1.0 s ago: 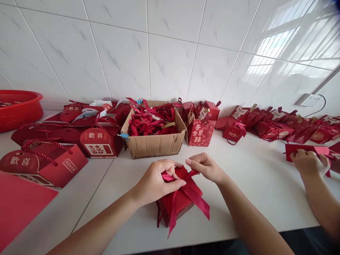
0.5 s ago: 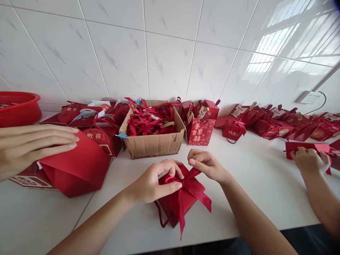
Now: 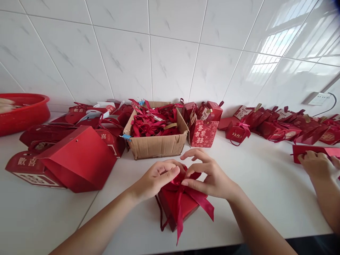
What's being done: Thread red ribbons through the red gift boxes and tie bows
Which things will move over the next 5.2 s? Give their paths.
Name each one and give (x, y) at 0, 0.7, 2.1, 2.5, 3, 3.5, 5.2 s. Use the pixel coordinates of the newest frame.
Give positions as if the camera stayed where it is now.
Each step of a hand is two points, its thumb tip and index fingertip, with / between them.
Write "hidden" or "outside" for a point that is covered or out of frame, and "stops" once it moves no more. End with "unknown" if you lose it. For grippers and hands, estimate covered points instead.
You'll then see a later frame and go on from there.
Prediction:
red gift box with gold emblem and ribbon bow: (180, 202) (180, 201) (236, 180) (272, 139) (277, 136) stops
plain red tapered gift box: (79, 160) (79, 160) (79, 160) (79, 160) (79, 160) hidden (180, 207)
left hand: (182, 169)/(182, 187) (182, 174)/(175, 187) (178, 160)/(182, 158) (180, 164)/(183, 162) (151, 157)/(150, 149) unknown
right hand: (184, 185)/(187, 183) (182, 189)/(186, 190) (246, 167)/(251, 173) (281, 147)/(277, 145) (249, 162)/(245, 159) (249, 163)/(247, 161) (189, 186)/(186, 184)

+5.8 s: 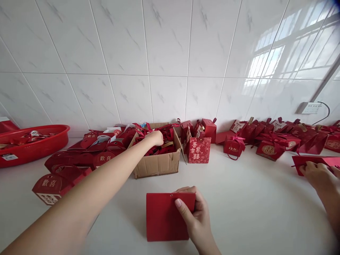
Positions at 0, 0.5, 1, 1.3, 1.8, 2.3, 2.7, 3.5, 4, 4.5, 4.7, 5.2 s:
plain red tapered gift box: (169, 216) (170, 215) (169, 214) (169, 213) (167, 198) stops
short dark red strap with gold stud: hidden hidden hidden hidden (145, 190) outside outside (157, 237) (156, 242) (147, 247) outside outside
right hand: (177, 199)/(175, 200) (178, 199)/(176, 199) (178, 200)/(175, 199) (177, 199)/(174, 198) (175, 186)/(181, 178) (166, 237)/(158, 225) (164, 247)/(154, 246) outside outside outside/(146, 253) outside outside

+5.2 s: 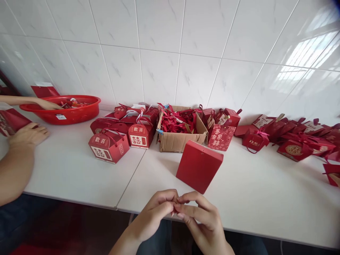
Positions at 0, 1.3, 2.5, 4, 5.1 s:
plain red tapered gift box: (199, 166) (198, 174) (203, 185) (206, 196) (198, 189)
short dark red strap with gold stud: (175, 210) (195, 168) (198, 188) (192, 190) (192, 203)
left hand: (177, 206)/(173, 214) (193, 158)/(194, 157) (192, 181)/(195, 180) (181, 191)/(200, 189) (193, 198)/(198, 200)
right hand: (183, 215)/(173, 207) (205, 166)/(203, 164) (208, 184)/(217, 178) (202, 210)/(209, 216) (204, 208)/(211, 213)

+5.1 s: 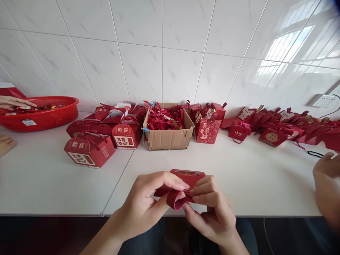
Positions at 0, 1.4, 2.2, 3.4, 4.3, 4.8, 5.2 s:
plain red tapered gift box: (183, 184) (185, 182) (185, 181) (198, 194) (238, 198) (234, 196) (241, 164)
short dark red strap with gold stud: (176, 199) (174, 204) (179, 206) (197, 188) (250, 173) (238, 168) (255, 142)
left hand: (178, 194)/(182, 195) (177, 204)/(179, 207) (175, 200)/(181, 209) (185, 186)/(196, 188) (221, 175)/(233, 178) (219, 174)/(228, 179) (190, 164)/(194, 152)
right hand: (189, 202)/(194, 206) (191, 200)/(193, 206) (192, 198)/(193, 205) (197, 190)/(204, 195) (220, 183)/(218, 183) (217, 184)/(215, 180) (248, 148)/(250, 147)

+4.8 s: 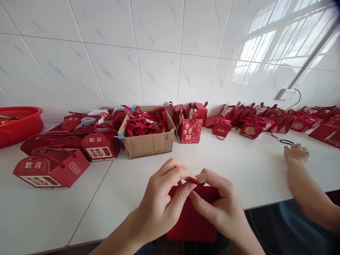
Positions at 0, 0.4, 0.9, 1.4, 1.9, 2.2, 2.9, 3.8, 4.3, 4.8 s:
plain red tapered gift box: (193, 214) (217, 164) (210, 130) stops
short dark red strap with gold stud: (192, 181) (229, 141) (217, 117) stops
red gift box with rounded flaps and rope handles: (52, 169) (52, 169) (52, 169) (52, 174) (148, 188) (158, 178) (163, 167) stops
long red satin ribbon: hidden hidden hidden hidden hidden hidden hidden (180, 191) (202, 204) (214, 186)
left hand: (191, 182)/(200, 186) (166, 173)/(170, 159) (122, 173)/(122, 162) (56, 178)/(6, 166) (147, 203)/(137, 172) (161, 191)/(152, 164) (135, 117)/(133, 121) (170, 223)/(169, 236) unknown
right hand: (192, 192)/(189, 189) (225, 147)/(227, 146) (206, 137)/(225, 132) (205, 144)/(219, 135) (171, 174)/(170, 154) (179, 186)/(174, 187) (211, 176)/(207, 174) (185, 183)/(178, 188) (199, 149)/(195, 157) (207, 111)/(205, 121)

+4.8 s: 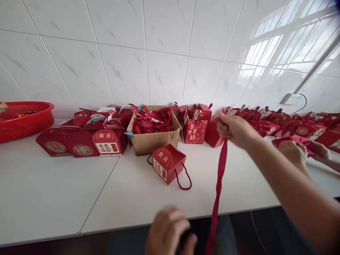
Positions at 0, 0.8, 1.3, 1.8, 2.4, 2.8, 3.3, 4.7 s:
red gift box with rounded flaps and rope handles: (169, 164) (167, 168) (167, 169) (166, 168) stops
long red satin ribbon: (219, 183) (224, 159) (224, 160) (207, 165) (189, 132) (178, 164) (162, 153) (160, 154)
left hand: (187, 235)/(193, 224) (159, 164)/(169, 154) (167, 153)/(172, 156) (166, 145)/(164, 152) (159, 160)/(154, 161) (144, 156)/(140, 154) (145, 156)/(140, 153) (127, 138)/(126, 145)
right hand: (215, 111)/(213, 121) (182, 154)/(190, 163) (177, 153)/(185, 161) (173, 142)/(174, 150) (213, 87)/(212, 97) (164, 148)/(166, 155) (162, 152)/(167, 156) (177, 147)/(171, 142)

